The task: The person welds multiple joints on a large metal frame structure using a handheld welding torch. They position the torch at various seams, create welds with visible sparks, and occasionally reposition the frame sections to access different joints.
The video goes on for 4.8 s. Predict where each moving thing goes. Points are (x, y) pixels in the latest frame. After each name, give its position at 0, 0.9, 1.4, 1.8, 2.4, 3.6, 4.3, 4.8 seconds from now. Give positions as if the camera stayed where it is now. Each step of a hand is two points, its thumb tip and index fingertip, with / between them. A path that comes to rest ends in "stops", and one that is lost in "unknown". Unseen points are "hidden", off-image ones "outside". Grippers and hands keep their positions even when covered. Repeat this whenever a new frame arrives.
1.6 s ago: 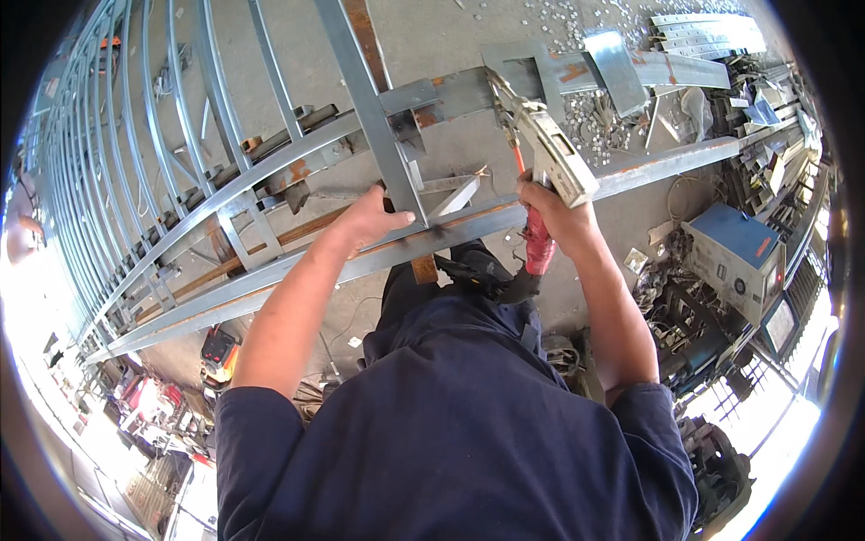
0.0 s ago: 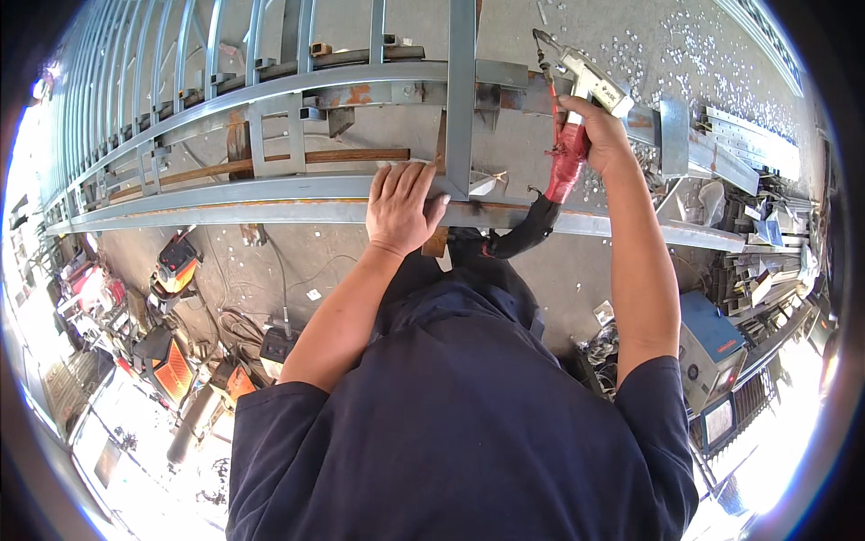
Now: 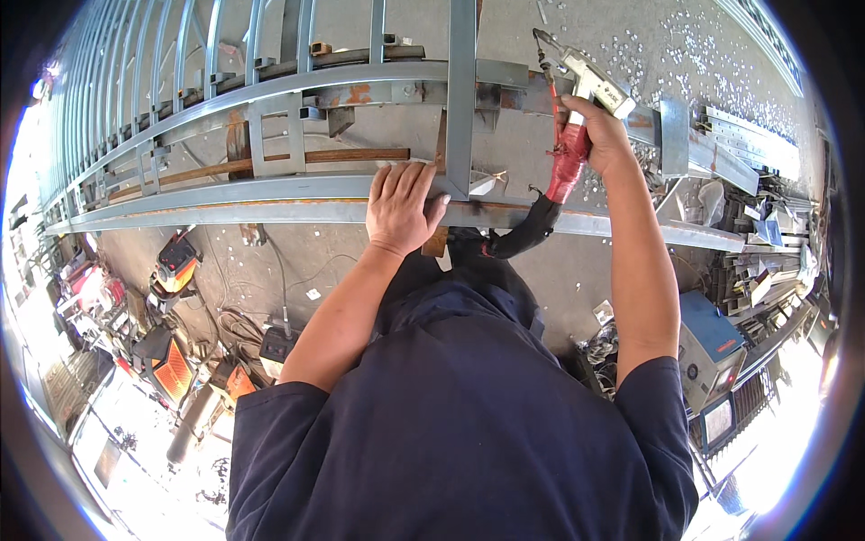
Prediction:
left hand: (445, 195)/(432, 165) (448, 199)/(432, 169) (454, 208)/(428, 175) (457, 204)/(428, 172) (444, 212)/(422, 178) (445, 224)/(424, 173) (446, 219)/(421, 177) (437, 189)/(422, 179)
right hand: (562, 98)/(564, 99) (525, 151)/(542, 135) (439, 156)/(465, 149) (440, 157)/(462, 149) (426, 179)/(451, 153) (434, 177)/(439, 158) stops

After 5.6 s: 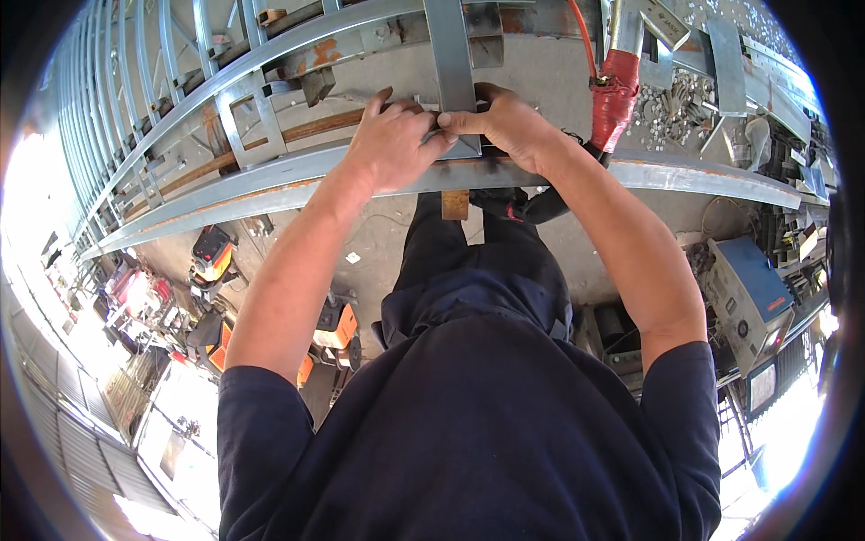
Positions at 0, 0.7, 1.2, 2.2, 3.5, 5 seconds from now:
left hand: (445, 140)/(430, 133) (417, 97)/(411, 85) (410, 109)/(409, 107) (427, 99)/(424, 95) (458, 129)/(438, 108) (471, 136)/(438, 105)
right hand: (436, 125)/(450, 110) (445, 112)/(455, 105) (440, 132)/(453, 108) (463, 145)/(460, 114) (474, 150)/(474, 130) (609, 43)/(611, 52)

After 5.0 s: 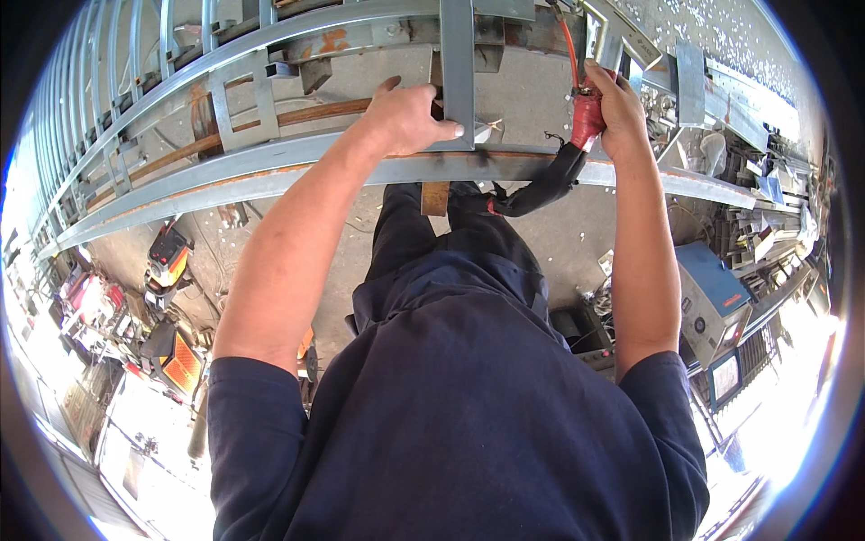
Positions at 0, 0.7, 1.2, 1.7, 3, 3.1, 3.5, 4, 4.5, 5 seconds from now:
welding torch with red grip: (605, 47) (734, 179) (811, 282) hidden (359, 37) (356, 38) (350, 40) (351, 38) (324, 40) (337, 36)
black sleeved torch cable: (527, 199) (529, 266) (479, 263) (488, 292) (454, 338) (453, 339) (453, 341) (448, 338) stops
left hand: (459, 135)/(427, 106) (493, 297)/(512, 237) (403, 270)/(396, 253) (405, 282)/(391, 269) (393, 297)/(393, 278) (393, 298)/(393, 278) (394, 301)/(394, 278) (390, 292)/(391, 277) (389, 292)/(393, 271) (388, 286)/(393, 267)
right hand: (589, 62)/(588, 70) (680, 209)/(674, 169) (812, 282)/(804, 233) unknown

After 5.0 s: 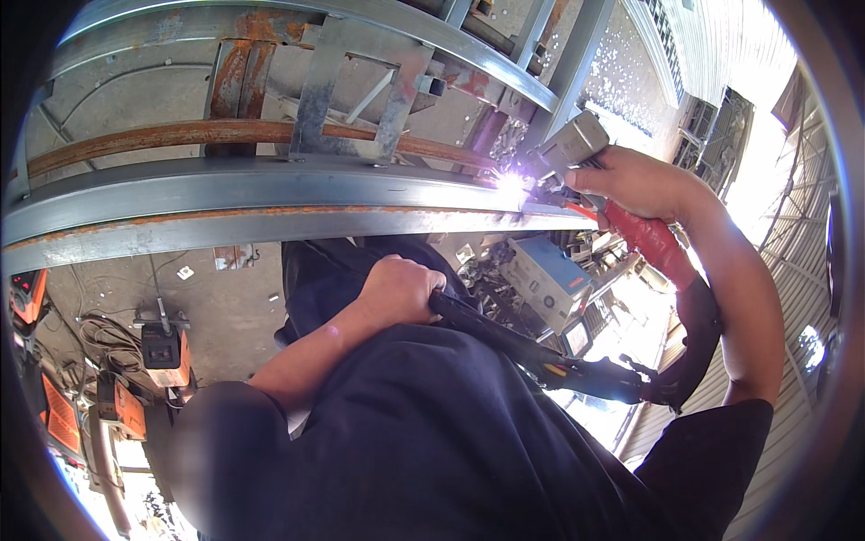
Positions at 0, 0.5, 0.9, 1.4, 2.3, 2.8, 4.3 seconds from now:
welding torch with red grip: (580, 153) (583, 153) (583, 152) (597, 160) (564, 262) (543, 264) (547, 264)
black sleeved torch cable: (507, 344) (510, 344) (511, 343) (505, 339) (419, 300) (403, 296) (413, 296)
left hand: (434, 314)/(429, 297) (435, 315)/(433, 294) (437, 314)/(434, 292) (433, 309)/(427, 291) (367, 290)/(364, 280) (344, 293)/(348, 282) (355, 294)/(358, 283)
right hand: (567, 180)/(568, 176) (568, 181)/(576, 176) (571, 182)/(580, 180) (594, 190)/(593, 176) (554, 283)/(561, 252) (533, 282)/(550, 247) (535, 280)/(552, 245)

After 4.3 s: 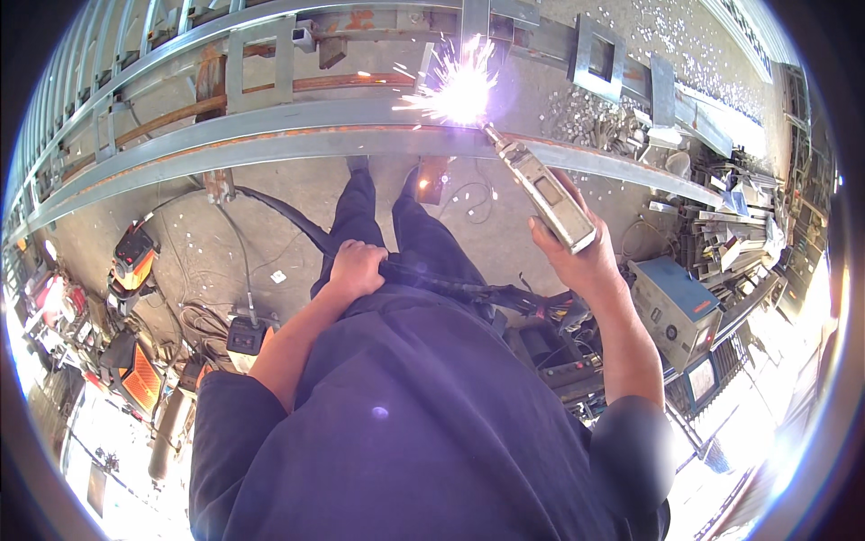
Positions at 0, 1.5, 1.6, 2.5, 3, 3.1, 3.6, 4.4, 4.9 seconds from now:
welding torch with red grip: (549, 196) (553, 196) (553, 196) (556, 206) (556, 211) (556, 211) (558, 215) (574, 227) (548, 211)
right hand: (537, 223)/(548, 167) (538, 224)/(549, 169) (538, 224)/(549, 170) (541, 235)/(553, 183) (543, 239)/(555, 187) (542, 239)/(555, 187) (543, 243)/(556, 191) (555, 254)/(573, 202) (532, 238)/(549, 183)

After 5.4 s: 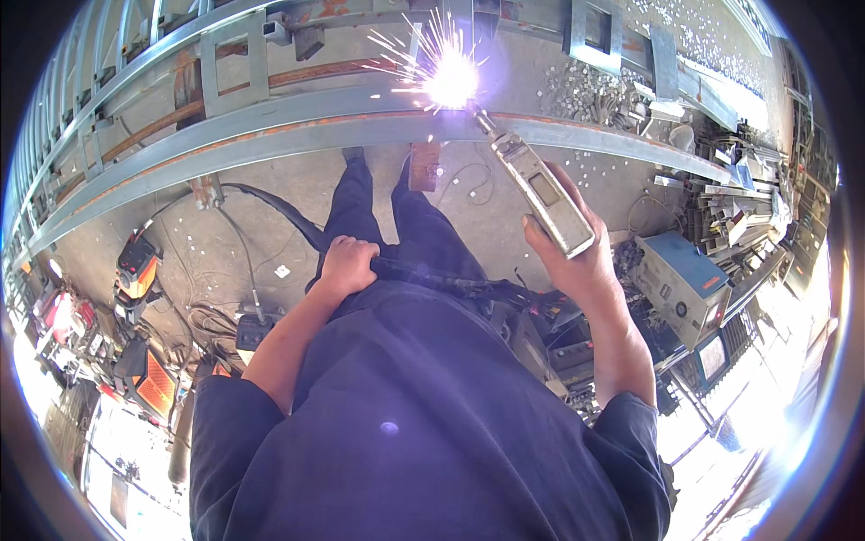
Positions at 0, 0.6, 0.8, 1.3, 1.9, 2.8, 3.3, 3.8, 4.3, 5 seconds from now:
welding torch with red grip: (545, 195) (548, 197) (548, 199) (557, 206) (549, 200) (557, 216) (546, 216) (543, 209) (544, 210) (549, 214)
right hand: (534, 221)/(540, 165) (538, 224)/(543, 169) (538, 225)/(544, 169) (540, 236)/(551, 179) (533, 230)/(547, 170) (542, 245)/(557, 189) (531, 245)/(550, 185) (533, 236)/(543, 180) (536, 237)/(546, 179) (534, 242)/(552, 181)

